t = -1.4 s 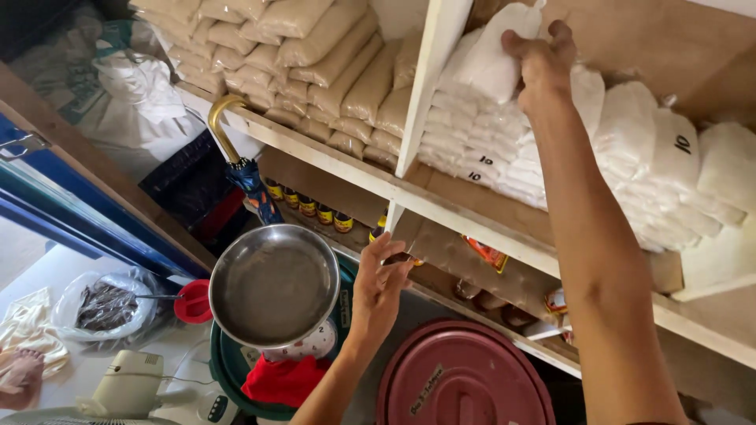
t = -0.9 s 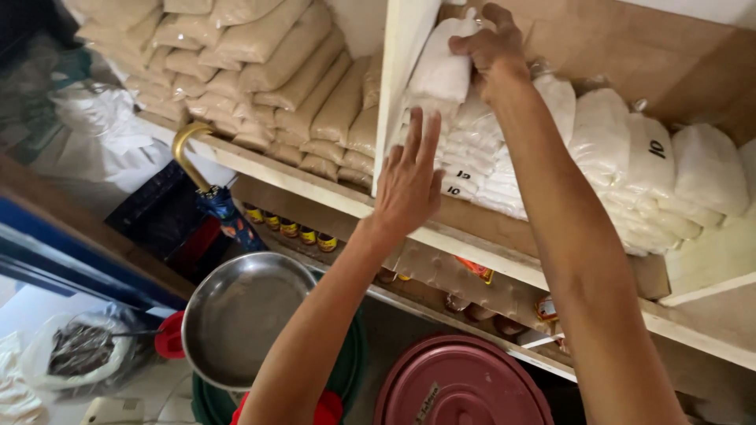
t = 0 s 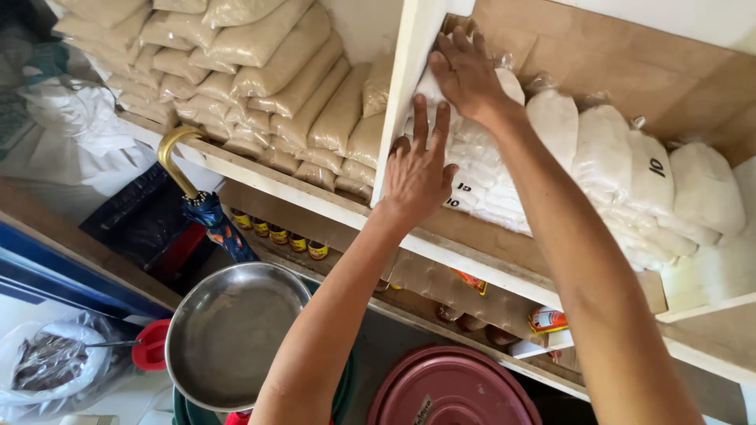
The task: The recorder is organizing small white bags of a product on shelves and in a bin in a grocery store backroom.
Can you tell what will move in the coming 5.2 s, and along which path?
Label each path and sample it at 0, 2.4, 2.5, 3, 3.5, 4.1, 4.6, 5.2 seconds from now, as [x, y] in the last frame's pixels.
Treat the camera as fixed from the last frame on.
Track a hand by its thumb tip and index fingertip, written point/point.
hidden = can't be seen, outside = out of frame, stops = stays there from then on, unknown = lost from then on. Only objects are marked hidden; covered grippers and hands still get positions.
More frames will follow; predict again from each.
left hand: [451, 169]/[440, 101] outside outside outside outside outside outside outside

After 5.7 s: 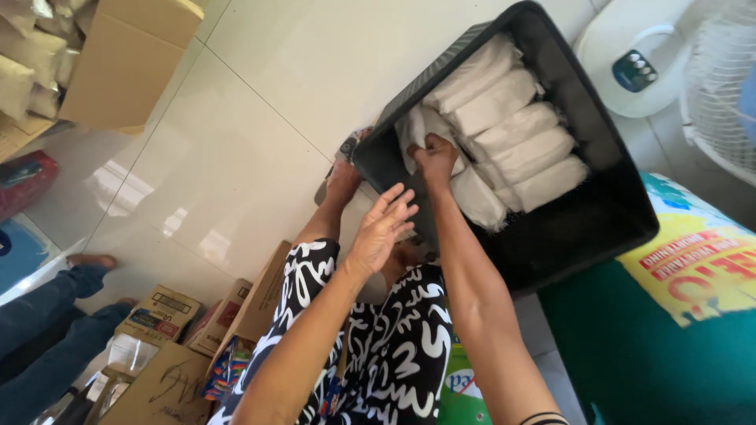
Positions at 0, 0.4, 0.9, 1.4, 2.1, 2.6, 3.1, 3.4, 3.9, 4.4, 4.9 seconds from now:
small white bag: [428, 132] [421, 213] [462, 301] [476, 321] outside outside hidden hidden hidden hidden hidden
left hand: [399, 206]/[402, 187] [389, 233]/[383, 208] [452, 303]/[446, 253] [474, 345]/[448, 267] outside/[492, 369] outside unknown
right hand: [412, 148]/[427, 155] [428, 242]/[446, 250] [459, 334]/[495, 264] [486, 339]/[507, 277] outside/[581, 412] outside unknown

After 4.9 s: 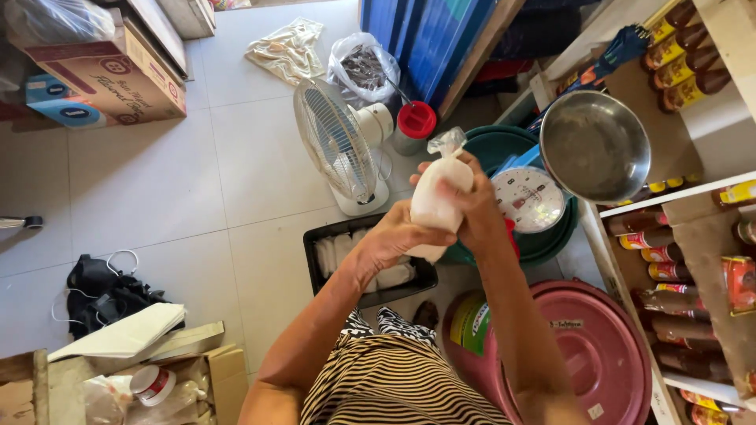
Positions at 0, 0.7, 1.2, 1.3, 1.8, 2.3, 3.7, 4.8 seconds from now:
small white bag: [438, 203] [440, 212] [449, 225] [450, 225] [452, 214] [456, 215] [456, 207] [573, 243]
left hand: [448, 241]/[450, 224] [447, 244]/[453, 220] [456, 259]/[460, 236] [459, 263]/[463, 230] [452, 234]/[454, 211] [463, 240]/[456, 194] [465, 248]/[453, 194] [583, 247]/[585, 205]
right hand: [446, 178]/[447, 162] [457, 196]/[443, 158] [459, 183]/[454, 175] [462, 180]/[455, 176] [463, 181]/[454, 175] [490, 166]/[465, 174] [482, 186]/[473, 171] [604, 257]/[620, 236]

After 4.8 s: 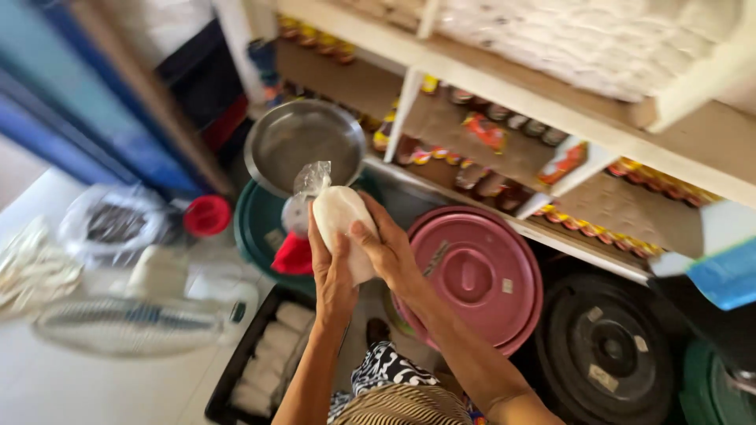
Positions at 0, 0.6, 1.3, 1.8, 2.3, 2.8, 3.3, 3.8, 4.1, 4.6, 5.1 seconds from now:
small white bag: [344, 228] [508, 147] outside outside outside outside outside outside stops
left hand: [339, 232]/[317, 202] [510, 136]/[501, 100] outside outside outside outside outside outside outside outside outside
right hand: [355, 223]/[357, 193] [515, 127]/[514, 113] outside outside outside outside outside outside outside outside outside

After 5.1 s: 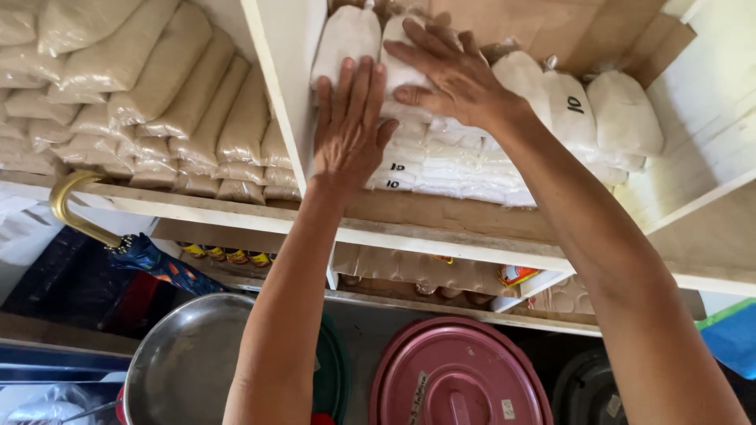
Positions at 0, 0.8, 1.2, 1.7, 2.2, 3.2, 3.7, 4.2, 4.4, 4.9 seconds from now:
left hand: [397, 124]/[378, 67] [391, 123]/[377, 68] [393, 141]/[381, 73] [401, 254]/[385, 203] [367, 387]/[342, 346] outside outside outside outside outside
right hand: [396, 100]/[391, 48] [403, 106]/[435, 40] [403, 124]/[441, 42] [407, 122]/[447, 51] [450, 146]/[478, 90] outside outside outside outside outside

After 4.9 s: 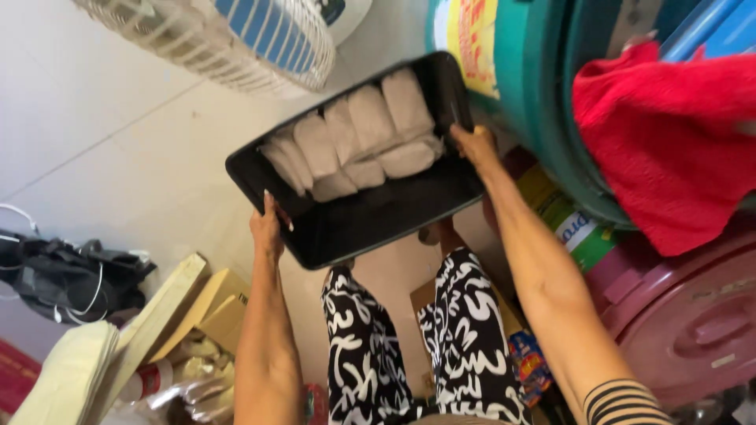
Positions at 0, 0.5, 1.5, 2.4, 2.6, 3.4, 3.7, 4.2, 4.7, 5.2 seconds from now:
black plastic bin: [357, 158] [371, 198] [526, 375] outside outside outside outside outside stops
left hand: [270, 194]/[278, 207] [266, 187]/[272, 204] [318, 270]/[309, 259] outside outside outside outside outside outside outside
right hand: [452, 129]/[458, 140] [477, 190]/[478, 205] [645, 422]/[646, 408] outside outside outside outside outside outside outside

